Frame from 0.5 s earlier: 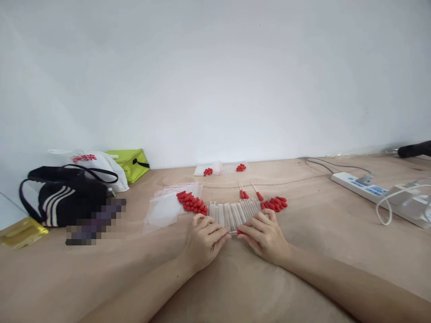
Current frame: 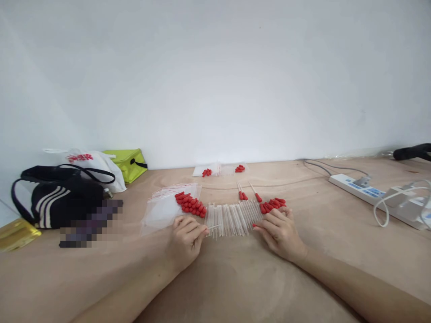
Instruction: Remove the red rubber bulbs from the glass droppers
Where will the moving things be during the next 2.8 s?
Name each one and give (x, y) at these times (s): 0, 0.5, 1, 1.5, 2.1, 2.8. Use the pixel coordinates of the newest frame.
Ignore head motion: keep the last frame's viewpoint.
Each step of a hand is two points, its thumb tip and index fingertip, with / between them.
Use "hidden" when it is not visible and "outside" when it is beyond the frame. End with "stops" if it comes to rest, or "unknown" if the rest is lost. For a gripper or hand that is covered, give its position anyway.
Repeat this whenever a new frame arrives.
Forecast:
clear glass dropper tube: (212, 228) (212, 205) hidden hidden hidden hidden
red rubber bulb: (256, 228) (272, 181) hidden hidden hidden hidden
glass dropper with red bulb: (256, 193) (256, 193) (256, 193) (256, 193) (252, 177) (236, 236)
left hand: (209, 230)/(210, 235) (210, 209)/(216, 204) (227, 225)/(229, 221) (230, 237)/(228, 219) (226, 241)/(217, 204) (230, 236)/(229, 239)
right hand: (255, 228)/(254, 230) (274, 183)/(276, 182) (265, 196)/(270, 198) (267, 190)/(271, 195) (256, 184)/(259, 189) (244, 237)/(247, 238)

